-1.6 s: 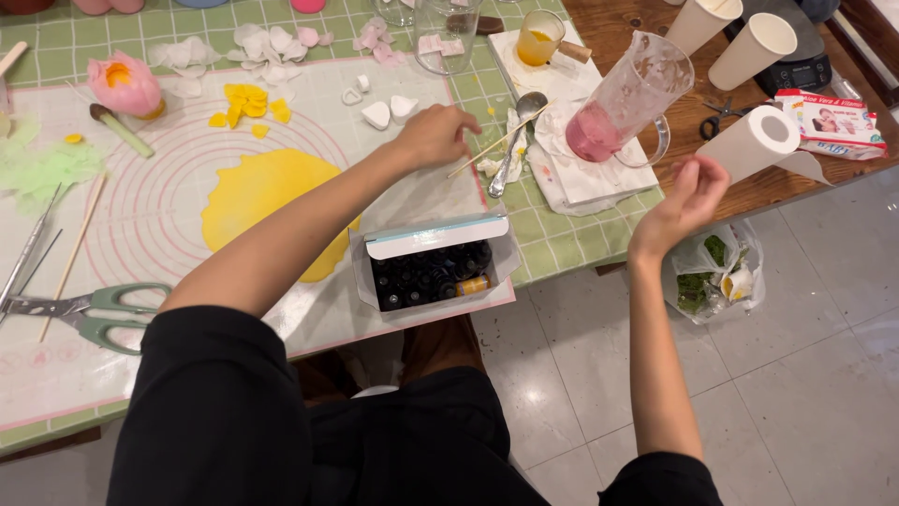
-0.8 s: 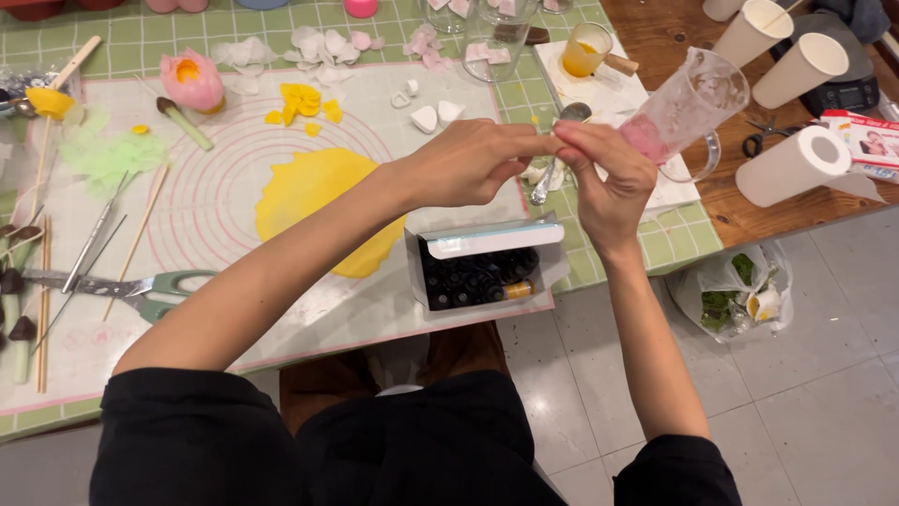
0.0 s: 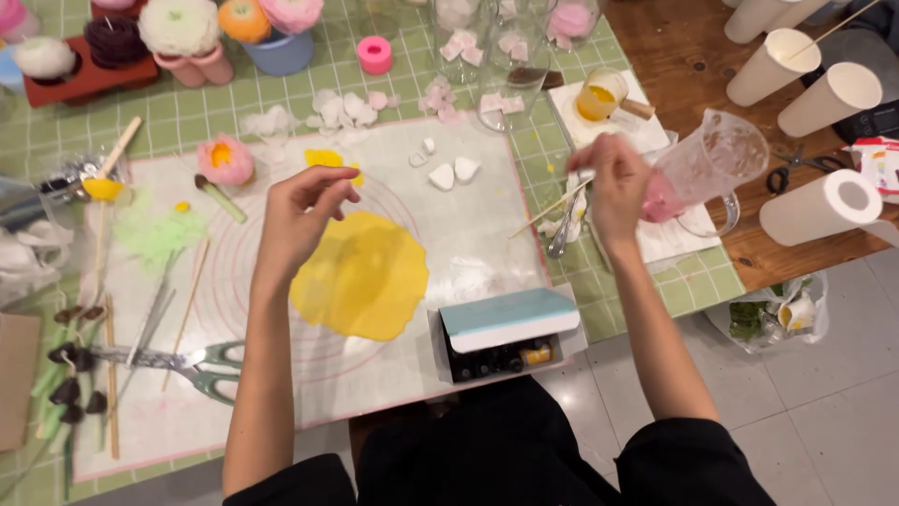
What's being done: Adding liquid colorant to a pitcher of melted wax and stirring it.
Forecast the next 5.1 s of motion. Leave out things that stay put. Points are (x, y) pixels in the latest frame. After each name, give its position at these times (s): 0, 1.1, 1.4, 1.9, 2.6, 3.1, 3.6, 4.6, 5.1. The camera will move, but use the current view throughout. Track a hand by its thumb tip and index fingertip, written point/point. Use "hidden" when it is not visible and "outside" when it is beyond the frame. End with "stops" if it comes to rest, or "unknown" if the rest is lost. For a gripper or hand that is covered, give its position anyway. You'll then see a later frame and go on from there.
clear pitcher of pink wax: (698, 167) (727, 128) (651, 158) (583, 195) (562, 188) (556, 187) (559, 187) (656, 120) (708, 132)
colorant box with blue lid: (506, 337) (486, 340) (491, 336) stops
left hand: (349, 188)/(360, 177) (419, 362)/(422, 369) (453, 398)/(421, 367) (454, 390)/(427, 357) stops
right hand: (599, 139)/(581, 156) (792, 147)/(782, 164) (743, 135)/(759, 164) (632, 153)/(626, 161) (589, 145)/(586, 151) (578, 146)/(577, 153) (581, 146)/(577, 152) (734, 98)/(755, 136) (791, 131)/(776, 170)

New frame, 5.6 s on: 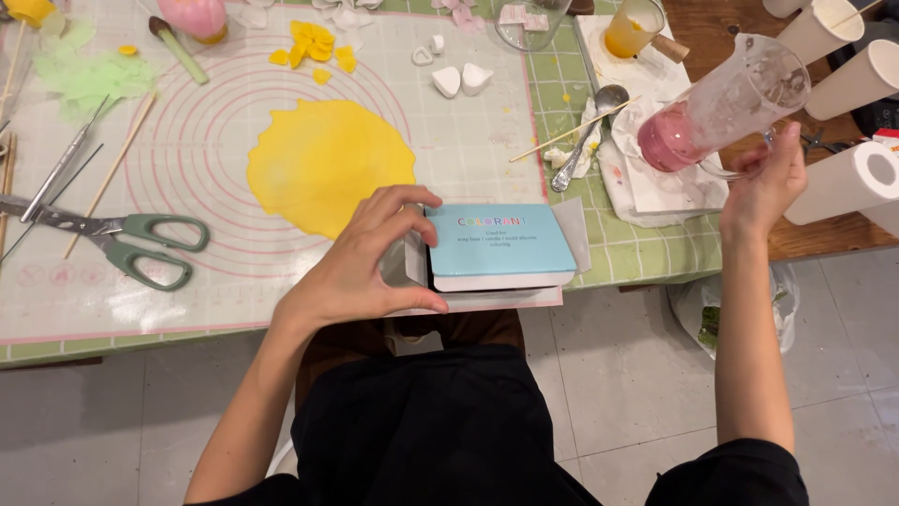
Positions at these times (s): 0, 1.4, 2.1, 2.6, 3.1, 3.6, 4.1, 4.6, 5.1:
colorant box with blue lid: (500, 252) (496, 242) (482, 238) (489, 230) (484, 242) stops
small pink colorant bottle: hidden hidden (432, 265) (456, 264) (520, 161) outside (494, 28) (521, 52) outside
black bottle cap: hidden hidden (445, 245) (475, 242) (556, 139) outside (537, 1) (574, 32) (631, 179)
left hand: (444, 302)/(424, 247) (419, 238)/(415, 219) (427, 178)/(409, 175) (430, 188)/(419, 179) (526, 207)/(510, 159) (519, 12)/outside (487, 8)/(503, 37) (519, 32)/(528, 69) outside
right hand: (804, 129)/(774, 142) (475, 285)/(438, 269) (457, 252)/(452, 238) (494, 237)/(488, 225) (582, 131)/(571, 113) outside (535, 17)/outside (563, 46)/(564, 19) (627, 180)/(633, 164)

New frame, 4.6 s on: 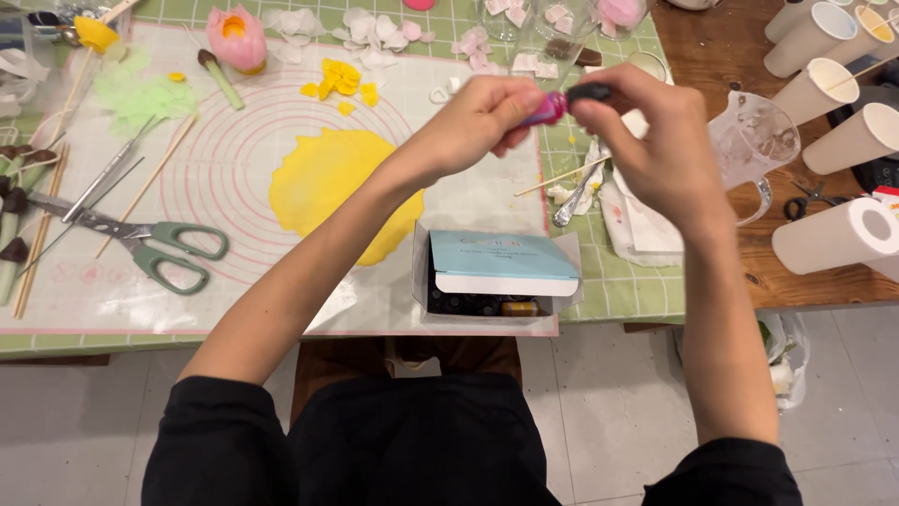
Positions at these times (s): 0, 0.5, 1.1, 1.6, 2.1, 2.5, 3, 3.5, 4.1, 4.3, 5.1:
small pink colorant bottle: (541, 110) (702, 55) (786, 94) (765, 114) (756, 113) (756, 113) (756, 114) (756, 116) (776, 83) (741, 88) (565, 185)
black bottle cap: (589, 96) (645, 229) (651, 237) (650, 236) (648, 236) (647, 236) (643, 235) (642, 235) (653, 232) (657, 230) (600, 190)
left hand: (539, 93)/(546, 124) (710, 51)/(705, 56) (827, 87)/(791, 85) (811, 85)/(770, 96) (784, 86)/(754, 94) (780, 88)/(753, 95) (790, 88)/(766, 92) (798, 88)/(763, 95) (770, 65)/(758, 84) (735, 84)/(731, 84) (572, 200)/(579, 181)
right hand: (579, 107)/(580, 85) (641, 229)/(648, 214) (643, 239)/(648, 227) (644, 237)/(646, 225) (642, 237)/(644, 225) (640, 238)/(643, 227) (634, 237)/(639, 226) (634, 238)/(637, 227) (644, 235)/(653, 221) (648, 235)/(660, 221) (603, 197)/(614, 177)

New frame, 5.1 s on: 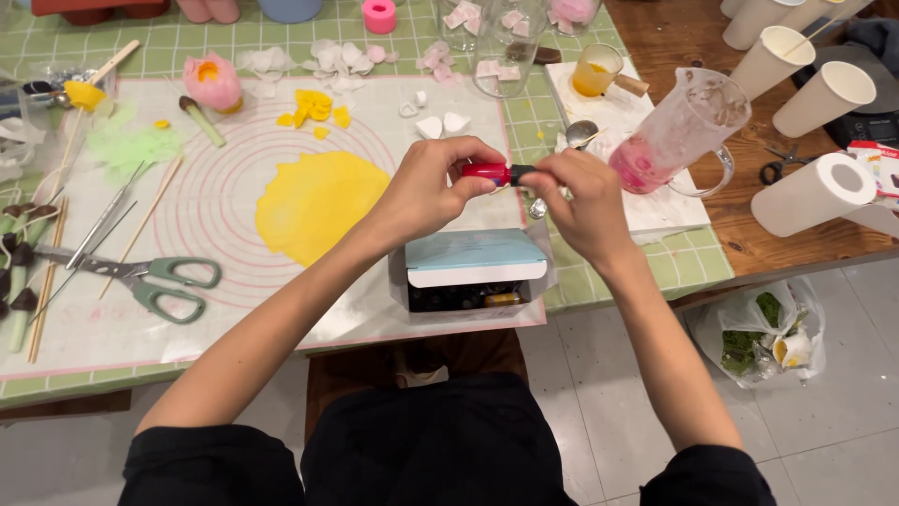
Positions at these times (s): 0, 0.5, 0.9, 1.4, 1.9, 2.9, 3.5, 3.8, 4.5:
small pink colorant bottle: (486, 173) (459, 178) (401, 216) hidden hidden hidden hidden hidden hidden
black bottle cap: (524, 174) (496, 169) (443, 209) hidden hidden hidden hidden hidden hidden
thin wooden stirring stick: (532, 175) (532, 175) (532, 175) (532, 175) (520, 196) (723, 57) hidden hidden hidden
left hand: (494, 187)/(499, 167) (464, 186)/(470, 164) (414, 241)/(418, 209) (409, 311)/(426, 285) (430, 296)/(436, 267) (719, 10)/(692, 37) (733, 85)/(711, 96) (732, 78)/(709, 86) (721, 73)/(696, 87)
right hand: (527, 180)/(535, 160) (501, 206)/(508, 127) (492, 223)/(483, 192) (540, 187)/(528, 176) (534, 193)/(528, 188) (731, 215)/(735, 199) (709, 206)/(712, 192) stops

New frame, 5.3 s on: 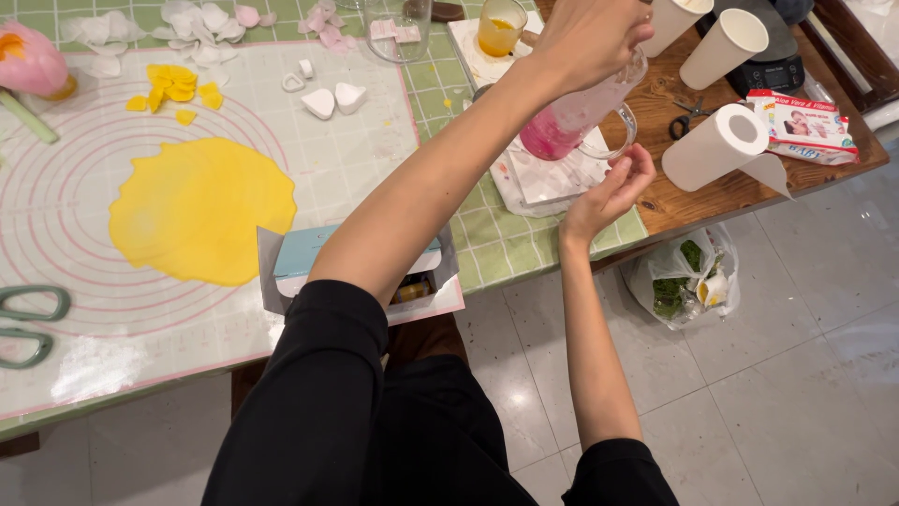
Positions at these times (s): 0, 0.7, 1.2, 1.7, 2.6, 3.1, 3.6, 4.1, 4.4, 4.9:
left hand: (651, 26)/(625, 34) (650, 28)/(626, 39) (647, 20)/(623, 30) (642, 17)/(624, 28) (641, 25)/(618, 34) (643, 17)/(622, 28) (641, 16)/(616, 28) (641, 18)/(614, 36) (639, 15)/(616, 28) (634, 10)/(607, 34)

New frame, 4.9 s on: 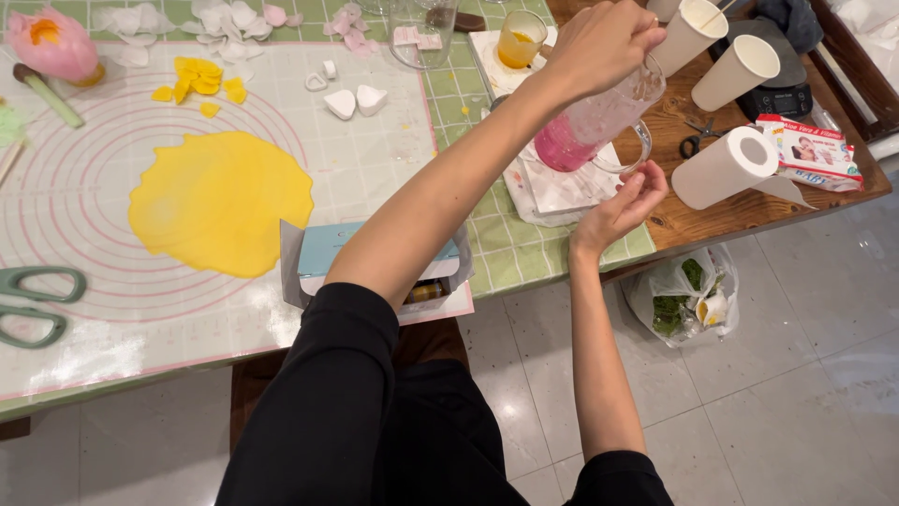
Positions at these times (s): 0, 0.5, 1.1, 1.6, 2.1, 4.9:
clear pitcher of pink wax: (598, 111) (598, 111) (598, 111) (598, 111) (598, 111) (484, 117)
left hand: (660, 31)/(632, 52) (645, 14)/(632, 41) (646, 61)/(635, 78) (646, 37)/(645, 35) (654, 48)/(643, 53) unknown
right hand: (642, 178)/(647, 164) (643, 182)/(649, 166) (641, 183)/(645, 169) (641, 182)/(645, 168) (642, 183)/(646, 168) (515, 86)/(539, 97)

